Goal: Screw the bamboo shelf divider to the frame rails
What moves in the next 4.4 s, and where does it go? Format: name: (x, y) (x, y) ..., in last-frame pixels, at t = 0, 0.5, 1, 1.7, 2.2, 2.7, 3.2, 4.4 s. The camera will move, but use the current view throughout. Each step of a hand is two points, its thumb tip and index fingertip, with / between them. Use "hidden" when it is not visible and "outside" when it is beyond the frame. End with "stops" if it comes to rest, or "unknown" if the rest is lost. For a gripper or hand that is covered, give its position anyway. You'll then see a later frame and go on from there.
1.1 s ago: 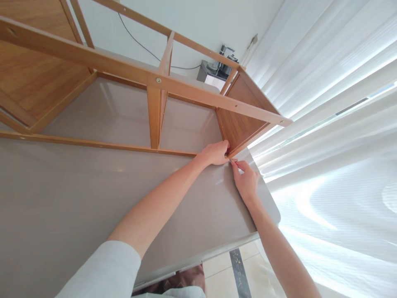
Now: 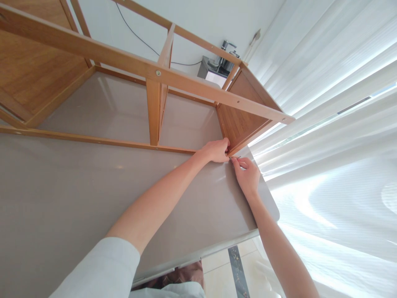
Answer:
small metal hex key: (234, 160) (233, 160) (234, 160) (233, 163) (232, 160) (246, 160) (233, 166) (206, 154)
left hand: (229, 159)/(229, 149) (229, 159)/(229, 149) (229, 159)/(229, 150) (229, 159)/(229, 150) (229, 159)/(229, 149) (229, 158)/(230, 150) (180, 165)/(182, 171) (1, 116)/outside
right hand: (236, 159)/(236, 164) (234, 162)/(233, 163) (234, 160)/(234, 161) (235, 159)/(236, 162) (237, 159)/(237, 161) (248, 157)/(246, 159) (232, 169)/(229, 167) (205, 155)/(203, 155)

